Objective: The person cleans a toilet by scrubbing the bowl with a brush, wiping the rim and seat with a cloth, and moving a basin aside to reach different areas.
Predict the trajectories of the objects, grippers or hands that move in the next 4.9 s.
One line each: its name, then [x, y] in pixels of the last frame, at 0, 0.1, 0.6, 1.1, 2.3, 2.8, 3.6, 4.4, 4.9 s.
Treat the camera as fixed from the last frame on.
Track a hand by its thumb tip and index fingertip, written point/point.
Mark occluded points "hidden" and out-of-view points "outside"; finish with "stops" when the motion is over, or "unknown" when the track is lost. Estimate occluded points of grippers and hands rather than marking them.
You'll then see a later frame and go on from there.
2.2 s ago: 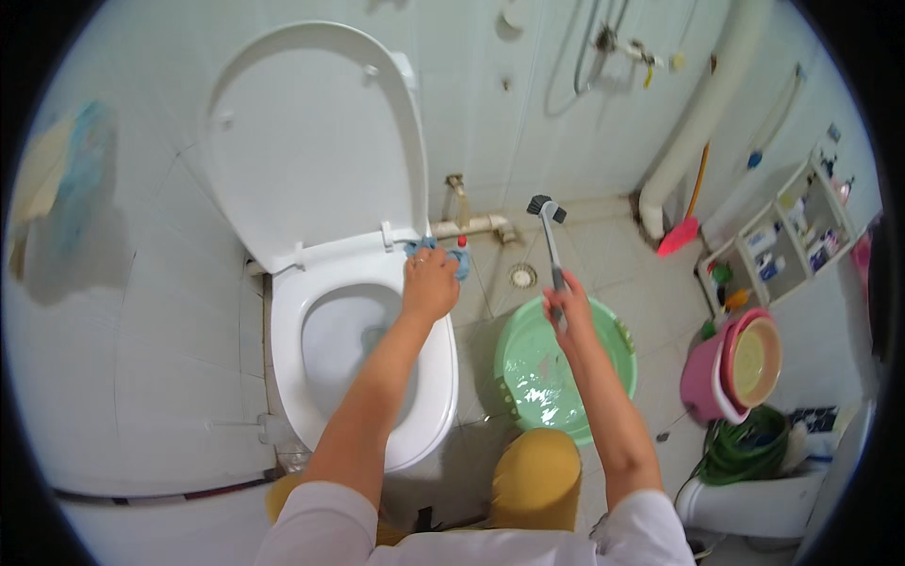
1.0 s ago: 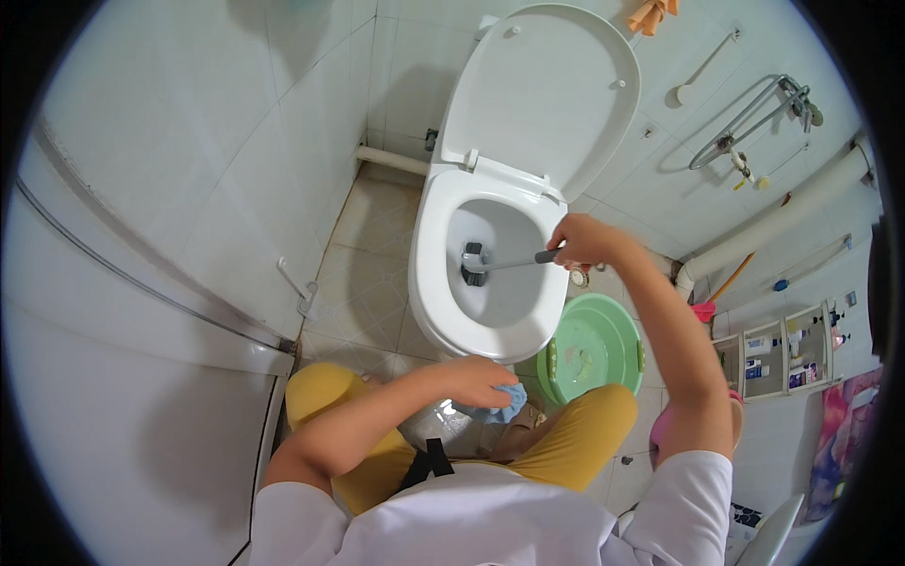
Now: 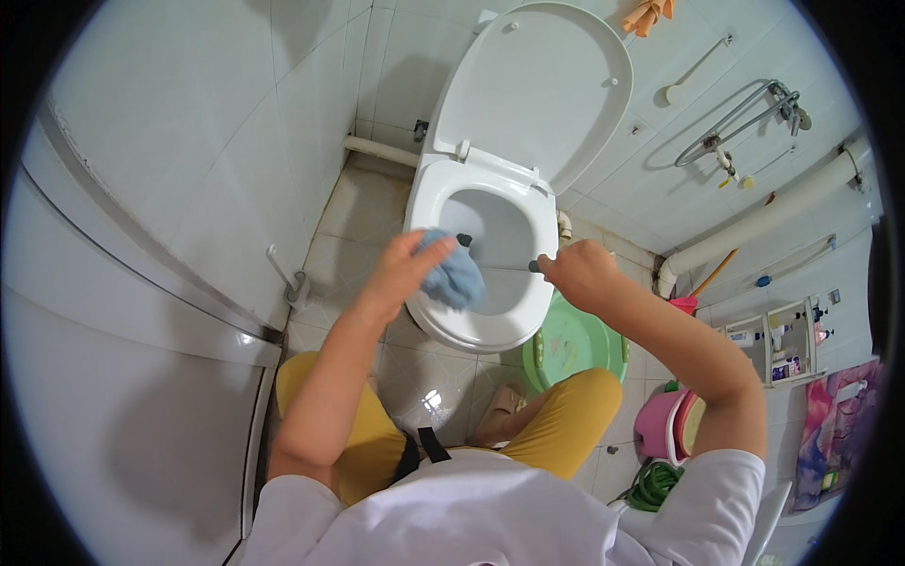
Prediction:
gray toilet brush: [512, 265] [511, 265] [489, 250] [522, 309] [525, 174] [540, 199] [500, 254] [502, 258] [518, 312]
blue cleaning cloth: [450, 270] [421, 236] [379, 227] [375, 227] [402, 212] [408, 214] [386, 220] [430, 224] [422, 215]
left hand: [450, 243]/[453, 246] [415, 207]/[423, 215] [354, 189]/[367, 195] [356, 191]/[367, 199] [388, 176]/[400, 191] [396, 178]/[410, 190] [369, 183]/[385, 194] [416, 188]/[431, 197] [408, 179]/[418, 179]
right hand: [553, 284]/[553, 267] [558, 282]/[555, 265] [530, 246]/[530, 246] [603, 312]/[587, 295] [588, 141]/[592, 138] [609, 191]/[619, 188] [543, 253]/[546, 255] [540, 321]/[533, 306] [597, 357]/[568, 331]

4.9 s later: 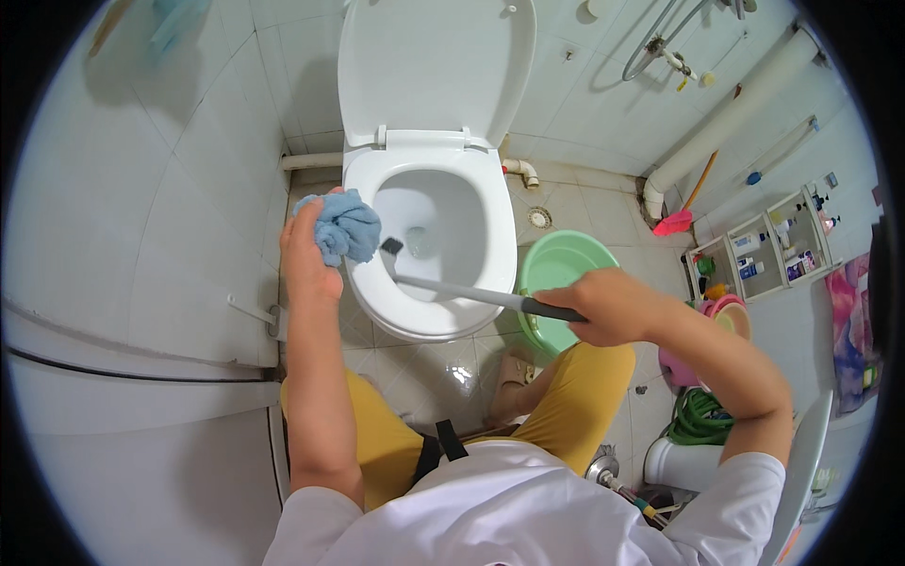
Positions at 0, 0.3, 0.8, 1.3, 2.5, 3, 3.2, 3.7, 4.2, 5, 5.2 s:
gray toilet brush: [478, 294] [472, 233] [490, 275] [520, 267] [521, 303] [496, 251] [461, 224] [430, 197] [426, 229] [484, 278] [513, 292]
blue cleaning cloth: [344, 226] [364, 257] [424, 356] [414, 348] [377, 55] [297, 230] [266, 267] [201, 297] [234, 269] [460, 357] [507, 371]
white toilet seat: [430, 238] [430, 238] [430, 233] [424, 233] [439, 45] [434, 54] stops
left hand: [314, 197]/[329, 191] [375, 246]/[365, 227] [420, 350]/[428, 297] [410, 329]/[417, 301] [374, 4]/outside [265, 171]/[243, 152] [234, 218]/[226, 207] [158, 273]/[160, 259] [185, 251]/[190, 238] [502, 302]/[479, 254] [524, 302]/[506, 285]
right hand: [580, 320]/[540, 300] [556, 261]/[531, 247] [584, 314]/[559, 287] [610, 384]/[597, 344] [591, 389]/[586, 362] [567, 266]/[558, 258] [524, 208]/[517, 206] [475, 155]/[473, 144] [442, 197]/[462, 215] [566, 236]/[583, 263] [590, 248]/[604, 277]

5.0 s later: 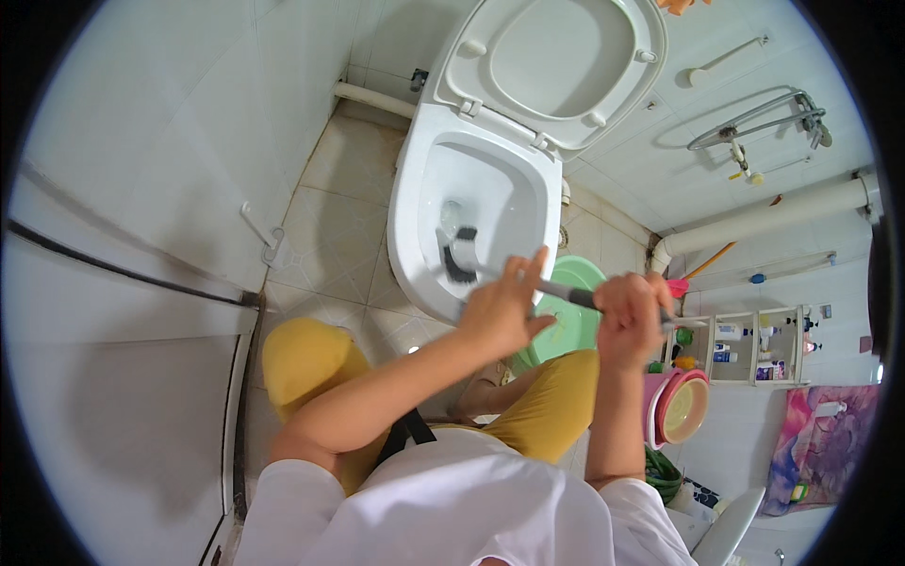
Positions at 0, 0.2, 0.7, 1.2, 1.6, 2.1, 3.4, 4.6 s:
gray toilet brush: [544, 286] [559, 307] [549, 280] [561, 299] [542, 276] [540, 274] [560, 266] [555, 300]
blue cleaning cloth: [484, 350] [516, 376] [512, 366] [507, 357] [504, 350] [506, 329] [507, 330] [549, 338]
left hand: [543, 312]/[536, 259] [554, 318]/[542, 295] [543, 290]/[534, 278] [552, 303]/[542, 287] [544, 285]/[533, 268] [527, 282]/[520, 264] [531, 325]/[522, 278] [537, 338]/[544, 291]
right hand: [643, 281]/[644, 308] [656, 299]/[655, 326] [646, 265]/[645, 293] [662, 272]/[659, 301] [636, 248]/[638, 277] [622, 260]/[622, 290] [636, 233]/[635, 268] [658, 292]/[659, 319]

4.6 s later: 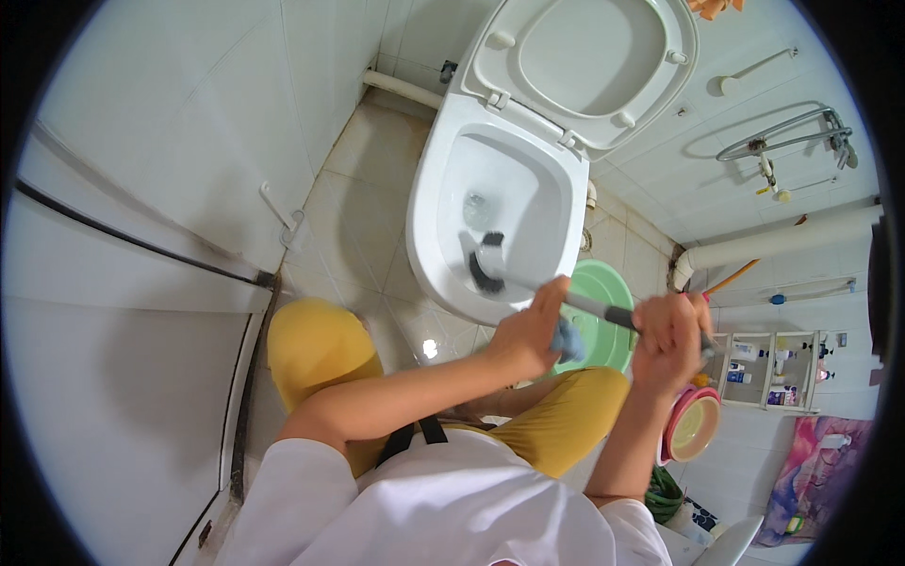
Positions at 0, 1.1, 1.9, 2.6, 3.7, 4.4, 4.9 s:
gray toilet brush: [573, 300] [558, 230] [569, 306] [558, 305] [541, 329] [490, 323] [490, 306]
blue cleaning cloth: [564, 340] hidden [548, 317] [555, 322] hidden hidden hidden
left hand: [552, 339]/[563, 290] [521, 370]/[535, 352] [530, 322]/[552, 263] [543, 315]/[544, 295] [535, 327]/[529, 324] [506, 367]/[501, 361] [506, 350]/[505, 343]
right hand: [681, 297]/[680, 327] [649, 209]/[651, 238] [670, 332]/[668, 351] [654, 354]/[649, 355] [610, 400]/[577, 373] [537, 439]/[535, 407] [541, 420]/[540, 387]

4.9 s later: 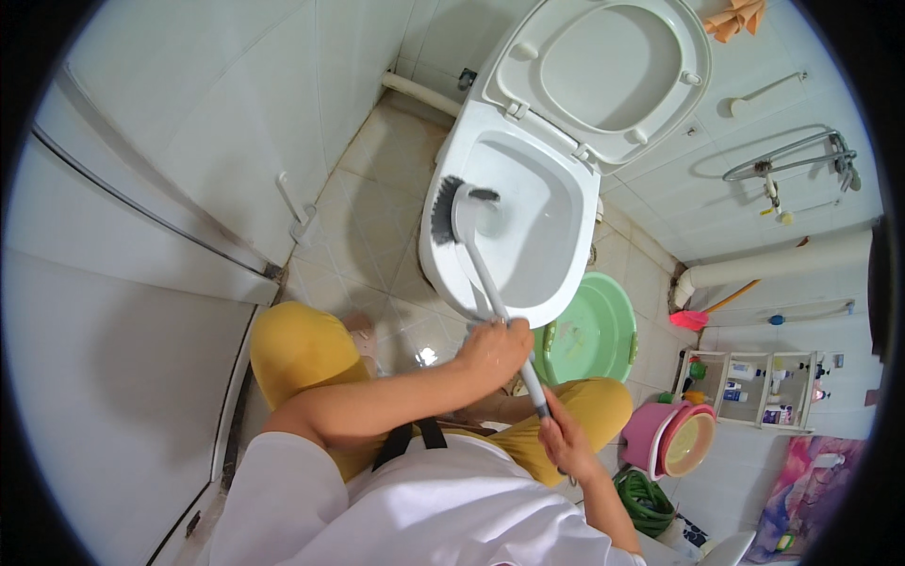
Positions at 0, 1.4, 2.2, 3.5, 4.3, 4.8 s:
gray toilet brush: [499, 311] [594, 200] [583, 196] [623, 241] [613, 316] [565, 260]
blue cleaning cloth: hidden [580, 311] [520, 263] [453, 164] [439, 181] [449, 185]
left hand: [512, 354]/[512, 347] [563, 300]/[578, 249] [504, 262]/[523, 217] [437, 166]/[435, 126] [428, 183]/[429, 143] [437, 182]/[435, 145]
right hand: [544, 425]/[544, 393] [651, 285]/[647, 250] [638, 279]/[638, 250] [662, 321]/[665, 296] [649, 405]/[655, 375] [624, 316]/[621, 291]

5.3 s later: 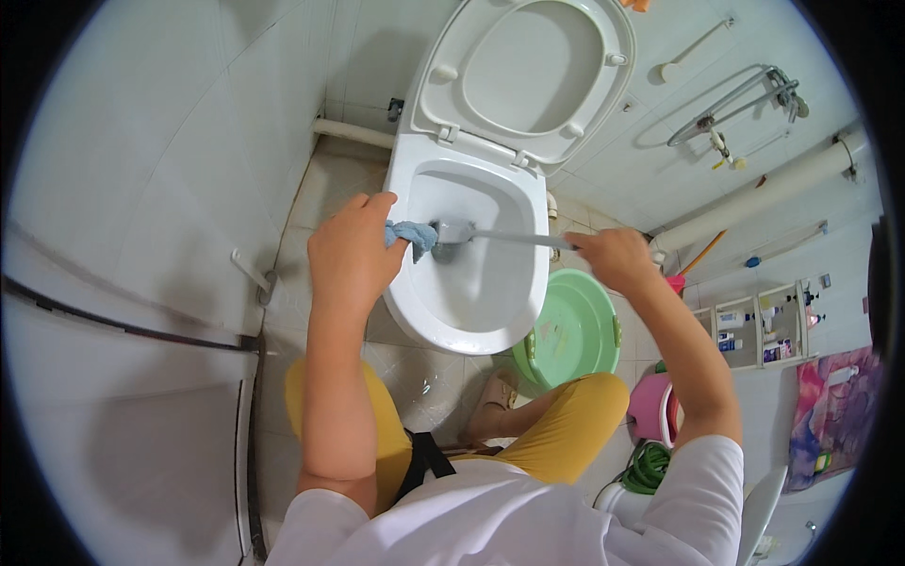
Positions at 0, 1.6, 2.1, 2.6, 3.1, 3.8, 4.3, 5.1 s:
gray toilet brush: [516, 238] [492, 239] [552, 261] [538, 315] [510, 253] [505, 173] [549, 230] [547, 248]
blue cleaning cloth: [410, 236] [388, 237] [387, 244] [390, 254] [418, 255] [419, 256] [391, 260] [411, 259]
left hand: [397, 235]/[387, 199] [371, 240]/[365, 203] [373, 244]/[365, 208] [378, 253]/[372, 217] [404, 254]/[400, 215] [403, 255]/[399, 216] [375, 261]/[372, 219] [400, 259]/[389, 233]
right hand: [590, 254]/[575, 239] [536, 232]/[535, 234] [622, 264]/[601, 256] [620, 333]/[597, 315] [569, 264]/[556, 257] [563, 158]/[576, 155] [608, 227]/[618, 227] [619, 284]/[627, 269]

